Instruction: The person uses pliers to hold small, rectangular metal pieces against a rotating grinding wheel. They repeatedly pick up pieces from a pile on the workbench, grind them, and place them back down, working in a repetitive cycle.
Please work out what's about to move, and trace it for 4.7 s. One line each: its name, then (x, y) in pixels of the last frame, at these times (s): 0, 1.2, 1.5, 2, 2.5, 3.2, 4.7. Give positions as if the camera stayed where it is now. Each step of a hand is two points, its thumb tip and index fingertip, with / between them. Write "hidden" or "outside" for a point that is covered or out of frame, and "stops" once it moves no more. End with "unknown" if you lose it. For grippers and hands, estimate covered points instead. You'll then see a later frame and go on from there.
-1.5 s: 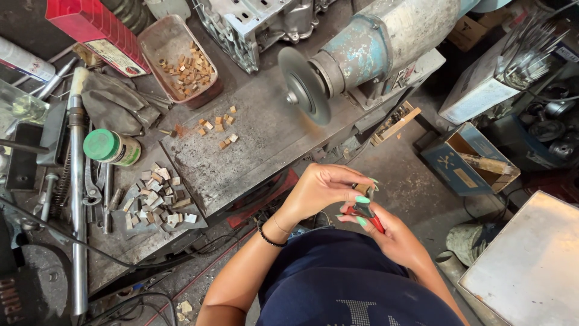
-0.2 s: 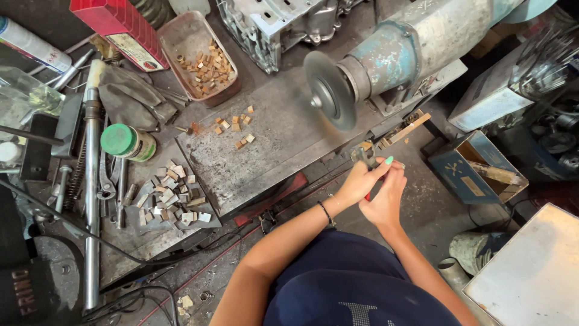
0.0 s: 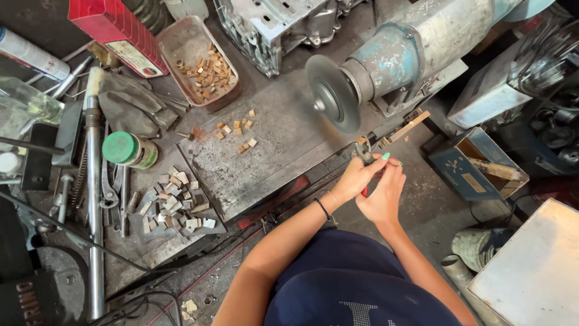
red-handled pliers: (368, 165) (362, 158) (357, 156) (362, 157) (361, 158) (362, 160) (365, 154)
small rectangular metal piece: (361, 140) (354, 136) (346, 137) (353, 137) (351, 137) (349, 139) (346, 136)
left hand: (392, 153)/(395, 164) (386, 148)/(391, 150) (384, 145)/(386, 146) (387, 149)/(390, 150) (387, 149)/(392, 149) (389, 149)/(393, 148) (381, 135)/(395, 140)
right hand: (360, 191)/(379, 160) (354, 184)/(377, 156) (352, 187)/(376, 159) (355, 186)/(375, 156) (355, 186)/(378, 155) (357, 190)/(381, 161) (363, 183)/(394, 153)

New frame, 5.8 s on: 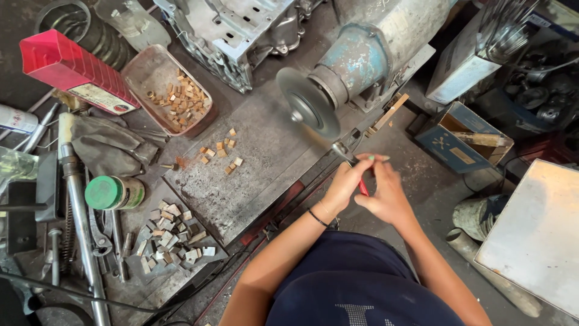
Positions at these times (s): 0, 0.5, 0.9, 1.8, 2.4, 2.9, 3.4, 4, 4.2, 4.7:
red-handled pliers: (354, 166) (337, 174) (330, 172) (324, 175) (375, 209) (406, 222) (412, 219) (410, 210) (412, 207) (399, 201)
small rectangular metal piece: (336, 146) (335, 141) (333, 142) (319, 144) (376, 185) (419, 197) (406, 188) (399, 183) (402, 180) (390, 177)
left hand: (375, 153)/(380, 154) (353, 174)/(335, 181) (343, 171)/(330, 178) (335, 175)/(326, 182) (377, 193)/(384, 172) (423, 199)/(433, 191) (409, 184)/(412, 178) (399, 184)/(406, 174) (396, 183)/(400, 173) (396, 178)/(393, 169)
right hand: (353, 203)/(365, 161) (343, 210)/(333, 199) (330, 206)/(321, 196) (328, 210)/(319, 200) (369, 246)/(360, 212) (399, 241)/(390, 227) (410, 236)/(404, 218) (410, 228)/(406, 214) (411, 223)/(407, 208) (400, 219)/(398, 205)

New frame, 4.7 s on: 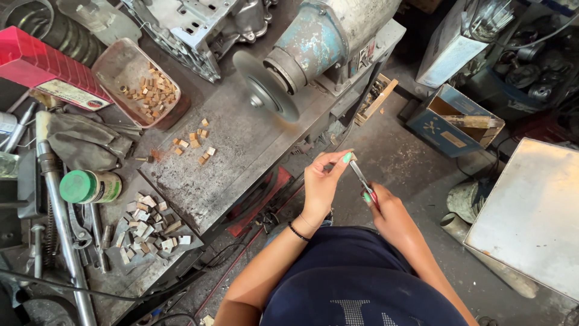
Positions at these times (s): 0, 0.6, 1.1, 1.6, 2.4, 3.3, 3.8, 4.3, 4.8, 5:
red-handled pliers: (365, 182) (361, 179) (356, 172) (329, 153) (323, 149) (326, 140) (324, 135) (333, 148) (311, 157) (307, 155)
small rectangular metal piece: (351, 157) (345, 154) (339, 150) (308, 130) (303, 125) (300, 125) (301, 122) (310, 120) (305, 124) (301, 125)
left hand: (352, 156)/(349, 148) (344, 155)/(343, 147) (359, 165)/(363, 157) (349, 149)/(354, 143) (339, 136)/(351, 141) (333, 124)/(346, 126) (330, 117)/(340, 121) (356, 143)/(359, 149) (325, 163)/(324, 173) (321, 159)/(326, 169)
right hand: (365, 199)/(365, 186) (363, 197)/(364, 186) (353, 185)/(358, 171) (335, 175)/(343, 160) (330, 173)/(338, 158) (331, 159)/(349, 135) (331, 152)/(346, 132) (336, 176)/(346, 161) (307, 191)/(310, 184) (301, 182)/(301, 180)

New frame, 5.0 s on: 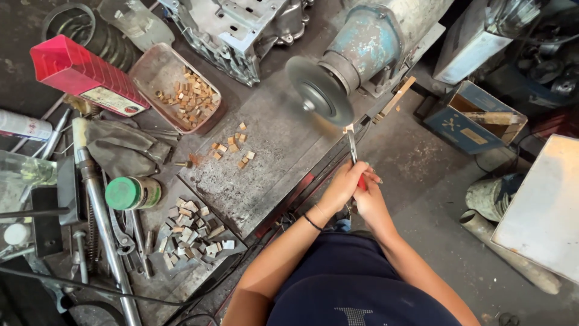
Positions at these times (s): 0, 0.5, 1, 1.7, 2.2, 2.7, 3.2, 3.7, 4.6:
red-handled pliers: (355, 158) (354, 156) (352, 155) (357, 157) (347, 159) (386, 189) (421, 203) (445, 218) (439, 206)
small rectangular metal piece: (348, 129) (351, 130) (350, 131) (350, 130) (335, 131) (377, 157) (414, 164) (432, 185) (419, 176)
left hand: (375, 163)/(376, 173) (369, 163)/(377, 166) (369, 165)/(375, 168) (374, 161)/(382, 161) (363, 163)/(371, 161) (388, 185)/(392, 145) (414, 174)/(413, 161) (430, 190)/(437, 184) (423, 185)/(432, 174)
right hand: (348, 185)/(345, 183) (342, 177)/(348, 174) (343, 175)/(351, 171) (353, 177)/(364, 174) (347, 186)/(363, 178) (373, 209)/(371, 214) (412, 220)/(405, 229) (449, 233)/(431, 215) (444, 226)/(430, 219)

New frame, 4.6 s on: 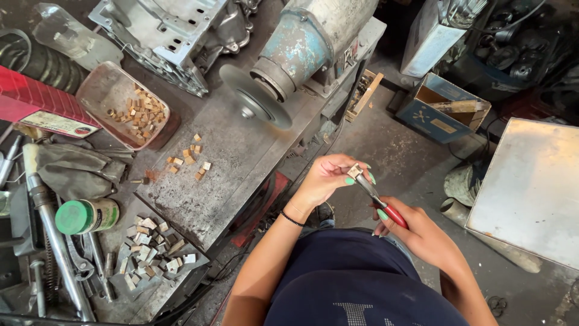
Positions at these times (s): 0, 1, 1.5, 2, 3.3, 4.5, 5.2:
red-handled pliers: (377, 198) (360, 187) (319, 172) (292, 161) (288, 157) (302, 161) (321, 153)
small rectangular metal piece: (355, 171) (343, 153) (315, 136) (293, 129) (291, 125) (294, 135) (298, 136)
left hand: (355, 180)/(365, 168) (344, 162)/(357, 152) (318, 165)/(333, 168) (303, 158)/(302, 176) (295, 154)/(296, 171) (307, 154)/(322, 160) (324, 137)/(337, 144)
right hand: (382, 218)/(371, 212) (360, 208)/(357, 199) (313, 216)/(318, 196) (263, 193)/(295, 174) (263, 191)/(289, 185) (303, 195)/(313, 180) (335, 166)/(345, 157)

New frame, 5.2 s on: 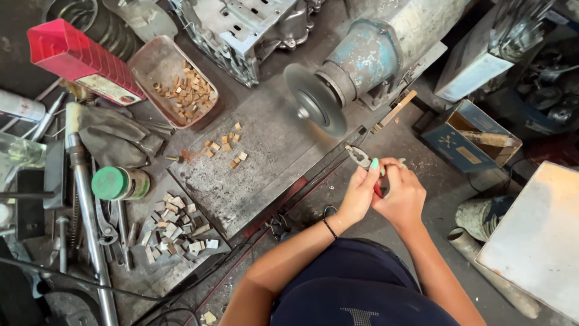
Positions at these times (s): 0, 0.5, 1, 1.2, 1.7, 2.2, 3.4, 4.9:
red-handled pliers: (368, 168) (364, 161) (365, 155) (369, 145) (371, 134) (382, 142) (271, 231) (239, 227)
small rectangular metal piece: (348, 147) (340, 142) (338, 141) (338, 139) (341, 138) (350, 149) (237, 244) hidden
left hand: (383, 155)/(395, 165) (374, 150)/(383, 150) (373, 145)/(383, 148) (377, 139)/(384, 136) (373, 123)/(383, 118) (394, 135)/(412, 140) (217, 268)/(218, 260) (199, 160)/(195, 155)
right hand: (374, 182)/(387, 175) (376, 181)/(383, 164) (381, 177)/(384, 161) (391, 161)/(389, 142) (397, 141)/(386, 124) (408, 136)/(407, 128) (282, 233)/(265, 225) (238, 238)/(250, 243)

